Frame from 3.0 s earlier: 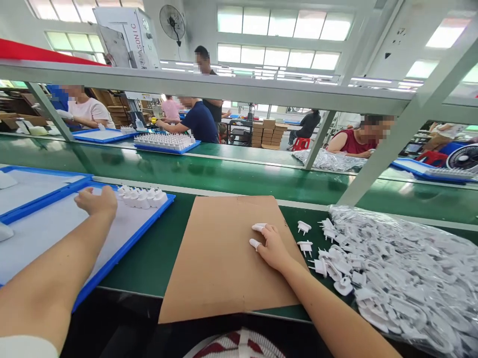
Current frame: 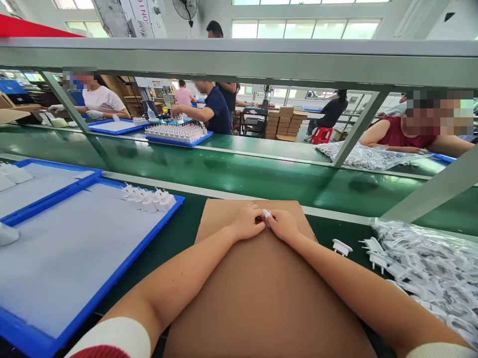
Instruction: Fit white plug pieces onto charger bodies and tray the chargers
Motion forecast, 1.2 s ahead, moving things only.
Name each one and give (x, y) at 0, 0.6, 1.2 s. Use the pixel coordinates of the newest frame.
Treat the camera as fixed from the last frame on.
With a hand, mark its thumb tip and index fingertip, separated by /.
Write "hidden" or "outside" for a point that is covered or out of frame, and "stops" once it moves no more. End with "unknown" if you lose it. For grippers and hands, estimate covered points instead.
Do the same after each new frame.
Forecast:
right hand: (267, 214)/(272, 226) (269, 215)/(272, 227) (349, 279)/(355, 266)

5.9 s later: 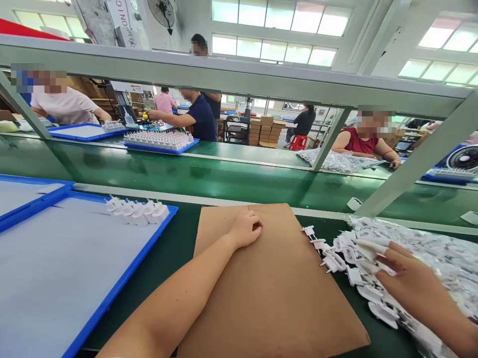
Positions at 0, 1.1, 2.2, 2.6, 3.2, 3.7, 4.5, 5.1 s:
white charger body: (354, 204) (354, 204) (354, 204) (354, 204) (354, 204) (312, 188) (284, 235) (273, 237)
white two-pin plug piece: hidden (255, 238) (264, 235) (264, 232) (256, 234) (258, 237) (278, 226) (276, 231)
left hand: (259, 228)/(262, 229) (259, 218)/(258, 215) (260, 227)/(262, 223) (261, 222)/(263, 221) (295, 197)/(291, 192) (297, 194)/(290, 187) (275, 244)/(268, 230) (278, 244)/(270, 240)
right hand: (369, 263)/(365, 259) (254, 243)/(256, 241) (261, 237)/(263, 232) (262, 230)/(263, 231) (256, 239)/(262, 236) (261, 242)/(262, 236) (281, 226)/(278, 219) (280, 230)/(278, 228)

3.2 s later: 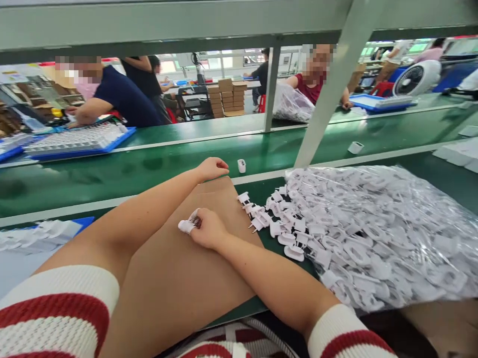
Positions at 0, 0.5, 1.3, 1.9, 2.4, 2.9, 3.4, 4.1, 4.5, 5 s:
white charger body: (241, 166) (232, 163) (178, 229) (175, 232) (172, 236) (173, 236) (177, 238) (142, 237) (146, 243) outside
white two-pin plug piece: (184, 226) (189, 227) (197, 214) (190, 221) (191, 226) (198, 223) (195, 223) (178, 221) (181, 219) outside
left hand: (229, 174)/(227, 169) (238, 169)/(232, 163) (199, 232)/(198, 217) (199, 232)/(199, 227) (198, 232)/(198, 232) (198, 232)/(197, 232) (200, 231)/(197, 230) (177, 231)/(176, 217) (169, 226)/(188, 220) outside
right hand: (186, 230)/(191, 226) (193, 231)/(192, 225) (195, 215)/(200, 206) (194, 218)/(193, 217) (196, 222)/(189, 222) (203, 220)/(193, 221) (193, 227)/(199, 200) (185, 230)/(179, 213) (188, 229)/(184, 219) (177, 248)/(175, 234)

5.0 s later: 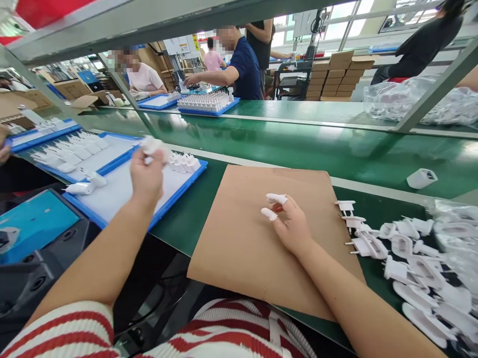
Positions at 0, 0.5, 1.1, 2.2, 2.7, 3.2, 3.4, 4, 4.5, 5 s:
white charger body: (153, 150) (160, 158) (166, 165) (166, 167) (183, 172) (266, 205) (263, 205) (260, 206) stops
white two-pin plug piece: (152, 143) (160, 152) (166, 160) (168, 162) (185, 163) (275, 204) (274, 204) (270, 204) stops

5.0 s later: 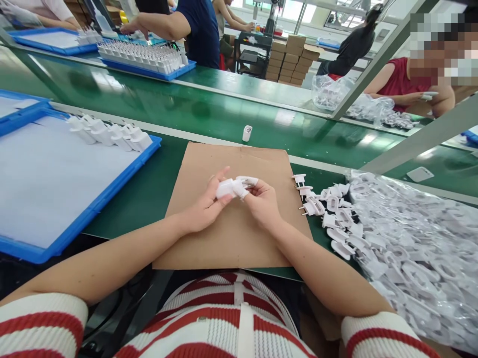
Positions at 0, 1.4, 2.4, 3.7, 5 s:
white charger body: (225, 189) (226, 186) (230, 196) (231, 196) (230, 188)
white two-pin plug piece: (238, 186) (258, 171) (233, 194) (233, 195) (238, 184)
left hand: (228, 196)/(229, 170) (228, 197)/(237, 186) (236, 203)/(234, 198) (238, 206)/(237, 193) (232, 200)/(235, 176)
right hand: (233, 189)/(237, 181) (259, 174)/(261, 167) (237, 194)/(231, 192) (234, 196)/(232, 185) (237, 187)/(240, 181)

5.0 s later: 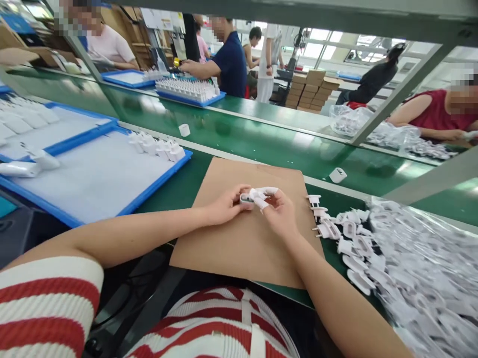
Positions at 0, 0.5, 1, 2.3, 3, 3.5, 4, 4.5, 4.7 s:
white charger body: (246, 199) (241, 206) (241, 206) (265, 209) (265, 207) (259, 199) (142, 151) (145, 149) hidden
white two-pin plug piece: (255, 195) (258, 190) (268, 183) (263, 199) (264, 202) (257, 184) (139, 139) (145, 139) hidden
white charger body: (184, 130) (198, 121) (205, 116) (244, 183) stops
white two-pin plug piece: (314, 201) (314, 201) (314, 201) (314, 201) (314, 201) (314, 201) (315, 200) (307, 198) (295, 196)
right hand: (254, 197)/(257, 193) (254, 191)/(258, 191) (265, 182)/(268, 184) (267, 198)/(263, 194) (271, 205)/(262, 201) (278, 199)/(284, 185) (304, 210)/(315, 200) (311, 202)/(307, 195) (294, 202)/(289, 191)

